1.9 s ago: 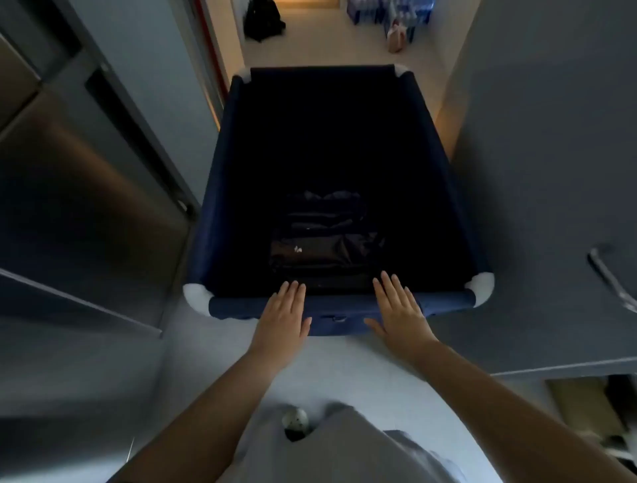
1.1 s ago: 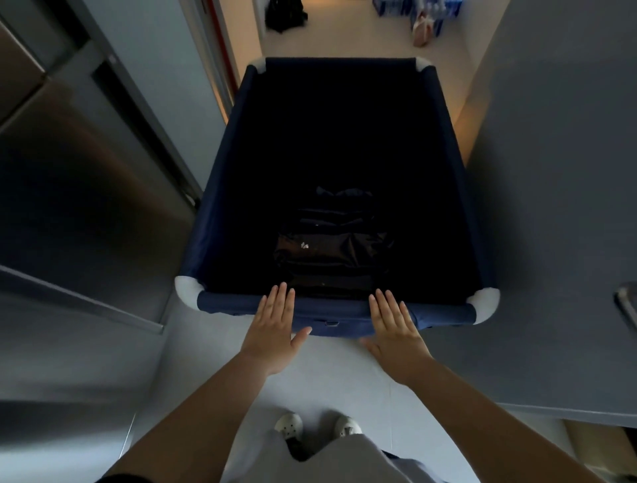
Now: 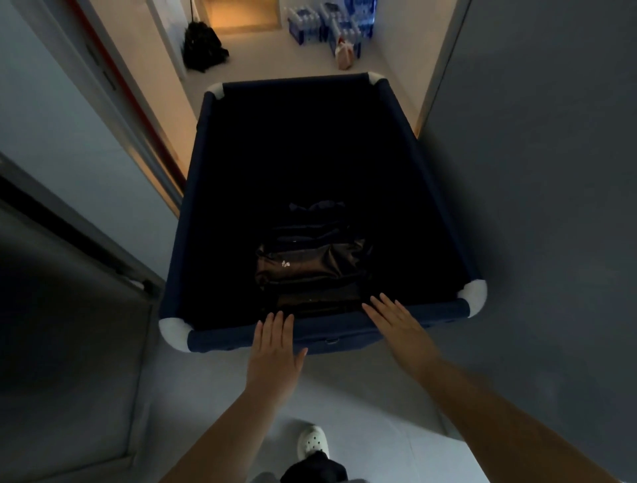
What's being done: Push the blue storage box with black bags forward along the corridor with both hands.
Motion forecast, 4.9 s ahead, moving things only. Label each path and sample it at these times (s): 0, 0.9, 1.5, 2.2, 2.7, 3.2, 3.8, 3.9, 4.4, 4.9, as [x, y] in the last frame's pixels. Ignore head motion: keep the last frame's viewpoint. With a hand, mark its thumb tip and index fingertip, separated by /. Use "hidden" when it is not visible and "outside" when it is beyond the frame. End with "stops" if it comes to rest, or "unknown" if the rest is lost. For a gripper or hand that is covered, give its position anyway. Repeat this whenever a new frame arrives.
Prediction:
large blue fabric storage cart: [314, 207] [304, 142] [295, 110] [280, 75] [276, 50] [275, 35] [276, 25] [275, 26] [277, 19] [263, 3]
left hand: [305, 350]/[287, 324] [270, 267]/[284, 234] [270, 222]/[281, 195] [263, 167]/[274, 143] [259, 133]/[268, 113] [254, 109]/[264, 90] [251, 94]/[262, 78] [251, 93]/[261, 77] [250, 81]/[258, 65] [217, 30]/[222, 17]
right hand: [396, 330]/[365, 298] [379, 246]/[351, 219] [359, 203]/[340, 179] [344, 147]/[328, 128] [328, 122]/[316, 102] [323, 105]/[311, 87] [317, 87]/[308, 76] [315, 85]/[307, 75] [317, 85]/[305, 68] [262, 52]/[260, 36]

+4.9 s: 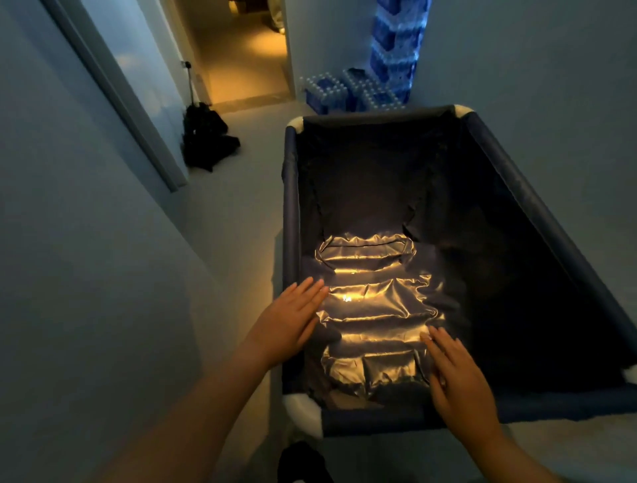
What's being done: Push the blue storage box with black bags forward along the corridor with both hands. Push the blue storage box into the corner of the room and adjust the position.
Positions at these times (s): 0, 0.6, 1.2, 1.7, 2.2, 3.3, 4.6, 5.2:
large blue fabric storage cart: [426, 261] [392, 236] [383, 210] [383, 193] [374, 182] [397, 140] [399, 130] [387, 137]
left hand: [315, 317]/[323, 285] [299, 245]/[312, 221] [281, 221]/[299, 202] [297, 199]/[318, 197] [294, 182]/[310, 180] [335, 140]/[349, 140] [344, 125]/[361, 126] [320, 144]/[338, 141]
right hand: [431, 372]/[422, 333] [361, 290]/[363, 255] [309, 259]/[321, 236] [303, 232]/[323, 219] [285, 238]/[301, 218] [300, 208]/[321, 195] [315, 196]/[336, 178] [311, 213]/[326, 196]

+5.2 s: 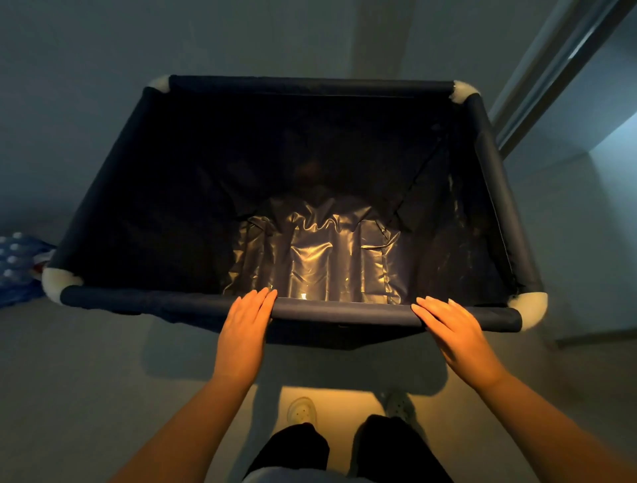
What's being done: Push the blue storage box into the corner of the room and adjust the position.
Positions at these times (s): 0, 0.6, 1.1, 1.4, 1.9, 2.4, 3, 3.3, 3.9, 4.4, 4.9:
large blue fabric storage cart: [307, 207] [349, 212] [369, 190] [349, 175] [309, 150] [274, 130] [205, 121] [180, 130] [167, 162] [203, 168] [281, 150]
left hand: [253, 331]/[269, 292] [338, 350]/[346, 314] [323, 315]/[335, 280] [282, 273]/[293, 249] [226, 223]/[246, 198] [191, 188]/[208, 170] [155, 174]/[164, 160] [147, 198]/[151, 179] [170, 248]/[169, 238] [229, 256]/[226, 247] [297, 242]/[293, 216]
right hand: [433, 329]/[413, 303] [513, 314]/[486, 293] [501, 302]/[477, 279] [453, 308]/[428, 272] [373, 284]/[357, 246] [316, 259]/[305, 220] [261, 221]/[252, 194] [266, 222]/[252, 197] [316, 228]/[286, 207] [357, 212]/[331, 195] [411, 185]/[390, 168]

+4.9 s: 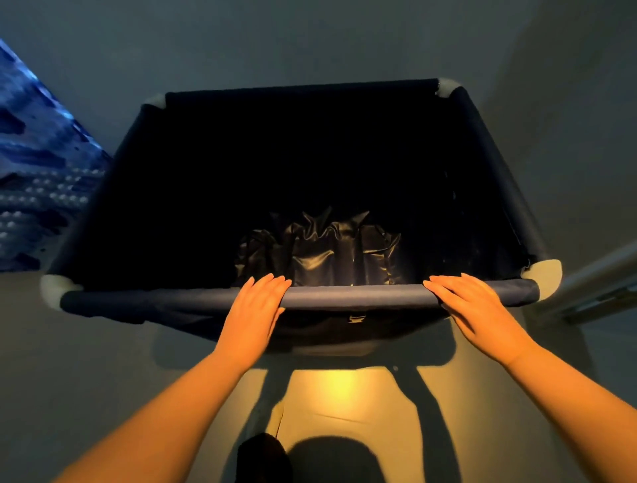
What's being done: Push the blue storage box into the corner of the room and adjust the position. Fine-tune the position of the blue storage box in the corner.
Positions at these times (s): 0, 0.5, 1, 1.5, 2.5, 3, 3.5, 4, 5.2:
large blue fabric storage cart: [304, 207] [382, 188] [404, 164] [377, 149] [281, 134] [266, 141] [312, 152] [385, 139] [511, 111]
left hand: [276, 312]/[284, 282] [322, 266]/[333, 242] [318, 209]/[331, 191] [299, 180]/[312, 165] [238, 188]/[246, 170] [249, 220]/[253, 199] [301, 241]/[309, 208] [375, 223]/[387, 192] [469, 166]/[468, 152]
right hand: [447, 309]/[426, 278] [488, 304]/[473, 270] [451, 287]/[445, 251] [408, 253]/[405, 221] [356, 225]/[346, 197] [383, 216]/[368, 195] [443, 211]/[427, 191] [518, 199]/[504, 178] [609, 181]/[597, 166]

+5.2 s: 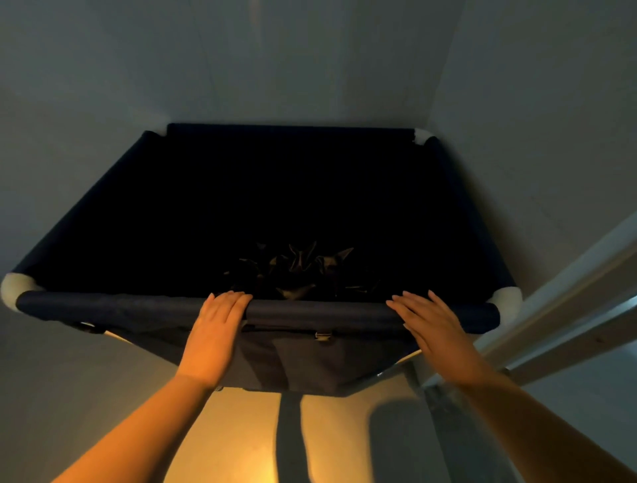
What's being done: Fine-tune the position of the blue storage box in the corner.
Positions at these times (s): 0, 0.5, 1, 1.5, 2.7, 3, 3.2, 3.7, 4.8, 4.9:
large blue fabric storage cart: [279, 244] [232, 244] [168, 249] [159, 256] [315, 222] [316, 223] [313, 224] [289, 222] [276, 195] [281, 194]
left hand: [236, 323]/[243, 298] [185, 324]/[195, 299] [130, 341]/[142, 309] [144, 371]/[161, 319] [284, 303]/[290, 270] [283, 305]/[291, 269] [282, 303]/[290, 269] [273, 292]/[272, 255] [137, 303]/[152, 268] [139, 300]/[152, 269]
right hand: [405, 319]/[390, 300] [357, 320]/[340, 299] [309, 324]/[290, 301] [319, 301]/[305, 285] [443, 280]/[422, 261] [444, 277]/[424, 260] [445, 278]/[425, 260] [413, 283]/[408, 254] [275, 305]/[241, 273] [278, 302]/[240, 273]

